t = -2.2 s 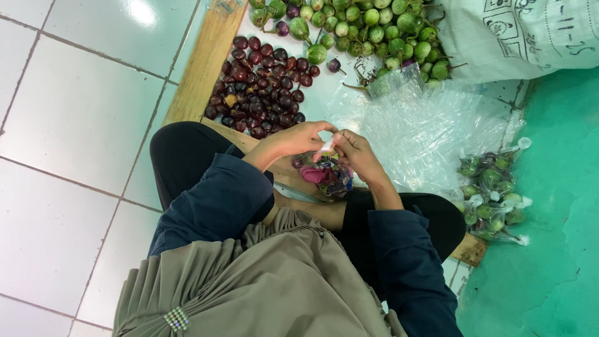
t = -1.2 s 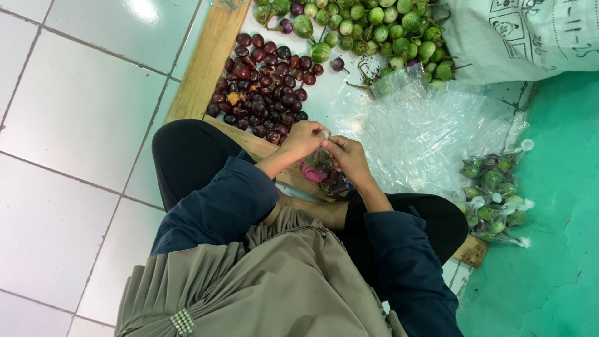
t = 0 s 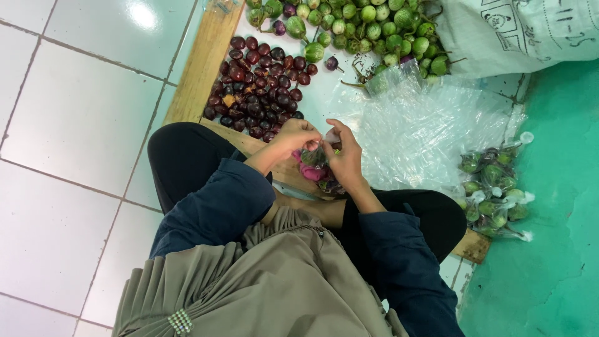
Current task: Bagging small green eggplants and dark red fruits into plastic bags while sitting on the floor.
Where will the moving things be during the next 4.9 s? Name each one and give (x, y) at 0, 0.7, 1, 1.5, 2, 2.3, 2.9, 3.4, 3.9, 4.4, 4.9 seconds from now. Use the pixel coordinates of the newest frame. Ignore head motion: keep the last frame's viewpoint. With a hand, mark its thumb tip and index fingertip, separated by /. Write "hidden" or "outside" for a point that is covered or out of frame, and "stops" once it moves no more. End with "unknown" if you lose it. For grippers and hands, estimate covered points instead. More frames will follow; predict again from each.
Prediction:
knotted plastic bag of eggplants: (315, 155) (317, 154) (319, 153) (323, 155) (323, 155) (328, 153) (463, 179) (477, 184) hidden hidden hidden
left hand: (321, 137)/(317, 138) (323, 135)/(323, 133) (325, 137)/(327, 134) (328, 139)/(327, 132) (325, 134)/(327, 133) (330, 137)/(328, 132) (493, 172)/(502, 161) (475, 166)/(465, 163) (302, 87)/(307, 81) (283, 103)/(291, 99) (297, 137)/(302, 137)
right hand: (323, 140)/(330, 119) (325, 137)/(337, 115) (324, 136)/(327, 128) (328, 134)/(331, 134) (323, 138)/(325, 131) (328, 138)/(331, 128) (487, 170)/(495, 159) (496, 194)/(504, 187) (411, 121)/(414, 108) (328, 170)/(324, 154) (325, 172)/(326, 162)

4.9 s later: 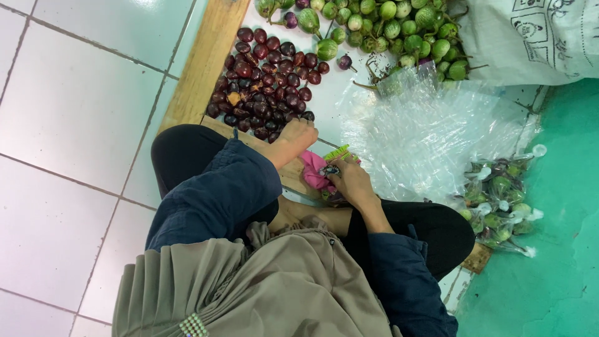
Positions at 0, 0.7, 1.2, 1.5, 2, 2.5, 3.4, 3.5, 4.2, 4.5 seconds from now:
pink floral cloth: (321, 172) (350, 156) (332, 151) (334, 154) (334, 146) (336, 152) (340, 160) (339, 158) (343, 162) (342, 162)
left hand: (302, 135)/(307, 136) (330, 123)/(335, 121) (331, 134)/(337, 131) (336, 136)/(338, 133) (329, 127)/(333, 134) (336, 130)/(342, 134) (342, 143)/(343, 136) (341, 140)/(344, 132) (346, 146)/(347, 135) (348, 149)/(345, 136)
right hand: (330, 177)/(331, 166) (363, 152)/(377, 153) (334, 148)/(336, 128) (341, 147)/(342, 128) (325, 154)/(326, 138) (338, 145)/(344, 126) (349, 142)/(352, 132) (342, 147)/(347, 134) (352, 144)/(354, 134) (349, 145)/(352, 134)

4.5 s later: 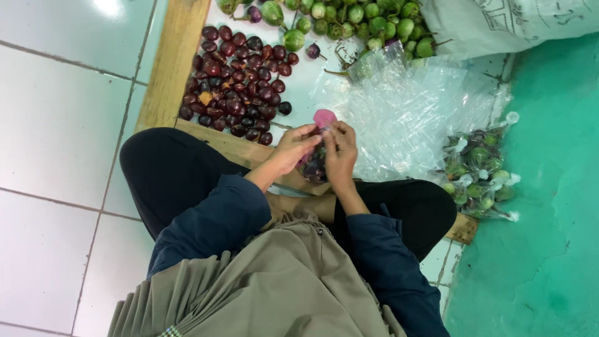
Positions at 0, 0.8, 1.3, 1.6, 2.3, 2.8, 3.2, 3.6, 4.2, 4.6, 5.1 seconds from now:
pink floral cloth: (317, 150) (308, 166) (311, 168) (311, 168) (311, 168) (311, 168) (311, 168) (311, 168) (311, 168) (311, 166) (293, 165)
dark red fruit: hidden (303, 119) (302, 124) (301, 125) (318, 129) (319, 128) (309, 123) (326, 123) (321, 112) stops
small clear plastic bag: hidden hidden hidden (432, 107) (393, 113) (334, 114) (321, 115) (324, 117) (324, 102) stops
left hand: (324, 137)/(321, 125) (302, 122)/(306, 112) (301, 128)/(303, 118) (300, 130)/(302, 118) (316, 134)/(319, 123) (317, 130)/(322, 124) (311, 128)/(307, 118) (307, 122)/(310, 115) (284, 115)/(288, 110) (293, 120)/(295, 107) (291, 120)/(289, 108)
right hand: (324, 132)/(326, 122) (305, 153)/(300, 145) (440, 102)/(447, 94) (446, 102)/(450, 98) (407, 96)/(412, 98) (324, 134)/(329, 129) (320, 133)/(322, 131) (336, 118)/(338, 119) (360, 101)/(360, 96) (331, 150)/(330, 142) (318, 149)/(314, 142)

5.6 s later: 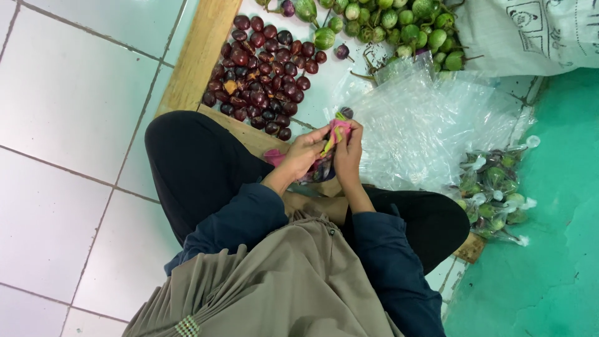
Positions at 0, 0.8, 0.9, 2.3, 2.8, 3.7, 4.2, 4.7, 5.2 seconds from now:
pink floral cloth: (326, 152) (322, 152) (323, 152) (318, 149) (313, 152) (319, 166) stops
blackish red fruit: (319, 123) (328, 136) (328, 137) hidden hidden (314, 136) (311, 123) (373, 102) (349, 103)
small clear plastic bag: (350, 103) (350, 103) (350, 103) (350, 103) (350, 103) (350, 103) (350, 103) (360, 110) (352, 108)
left hand: (329, 140)/(332, 124) (327, 138)/(332, 122) (329, 138)/(333, 121) (326, 136)/(332, 129) (318, 133)/(322, 128) (314, 134)/(315, 127) (318, 122)/(315, 109) (397, 110)/(391, 85) (373, 111)/(365, 82)
right hand: (342, 126)/(344, 121) (340, 121)/(347, 119) (345, 121)/(349, 120) (333, 131)/(338, 112) (319, 144)/(324, 125) (359, 147)/(361, 133) (410, 100)/(418, 87) (363, 130)/(366, 119) (367, 129)/(373, 107)

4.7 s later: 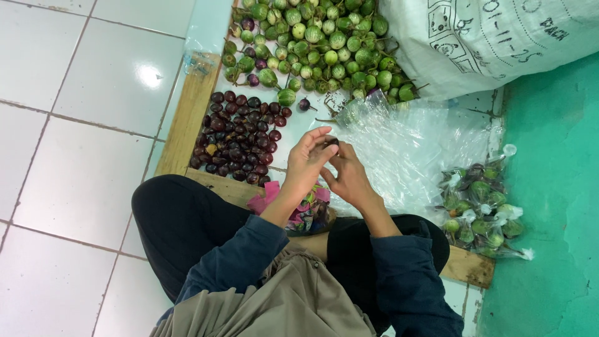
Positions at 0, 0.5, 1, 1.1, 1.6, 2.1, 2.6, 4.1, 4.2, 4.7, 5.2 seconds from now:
pink floral cloth: (301, 209) (301, 209) (301, 209) (301, 209) (301, 209) (301, 209) (301, 209) (289, 210) (290, 208) (296, 198) (279, 182)
blackish red fruit: (331, 143) (314, 148) stops
small clear plastic bag: (332, 152) (323, 151) (320, 151) (320, 152) (323, 137) stops
green eggplant with long stem: (246, 64) (246, 64) (246, 64) (246, 64) (246, 64) (246, 64) (246, 64) (293, 155) (296, 148) (277, 159) (285, 169)
small olive-green eggplant: (231, 73) (231, 73) (231, 73) (231, 73) (231, 73) (231, 73) (239, 79) (285, 141) stops
left hand: (337, 147)/(329, 128) (321, 152)/(309, 130) (309, 146)/(306, 129) (307, 147)/(305, 130) (281, 128)/(288, 121) (236, 83)/(234, 88) (245, 84)/(236, 92) (284, 143)/(283, 149) (276, 143)/(276, 147) (258, 140)/(264, 147) (293, 157)/(303, 162)
right hand: (319, 169)/(322, 159) (320, 168)/(322, 148) (320, 162)/(320, 143) (320, 162)/(320, 144) (338, 145)/(342, 121) (343, 144)/(339, 135) (339, 148)/(336, 140) (306, 196)/(311, 191) (316, 187)/(317, 188) (334, 178)/(329, 176) (286, 182)/(288, 165)

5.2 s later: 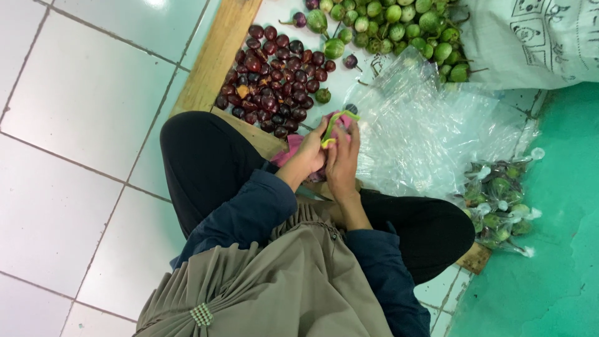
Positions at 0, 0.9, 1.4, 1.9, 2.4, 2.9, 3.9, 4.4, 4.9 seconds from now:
pink floral cloth: (323, 142) (326, 141) (328, 142) (319, 148) (315, 162) (310, 168) stops
small clear plastic bag: (362, 101) (362, 101) (362, 101) (362, 101) (362, 101) (362, 101) (347, 113) (345, 124) (349, 136)
green eggplant with long stem: (330, 130) (335, 149) (338, 153) (340, 158) (326, 162) (302, 59) (322, 71) (319, 97) (334, 117)
left hand: (329, 117)/(338, 125) (330, 128)/(331, 130) (335, 135)/(335, 133) (353, 163)/(345, 151) (335, 172)/(335, 156) (312, 65)/(304, 56) (330, 93)/(333, 71) (334, 120)/(341, 97) (331, 122)/(342, 110)
right hand: (332, 144)/(336, 126) (346, 146)/(342, 139) (341, 149)/(340, 146) (354, 143)/(355, 142) (341, 152)/(340, 159) (356, 135)/(353, 123) (334, 103)/(336, 111) (325, 114)/(329, 121) (328, 133)/(331, 134)

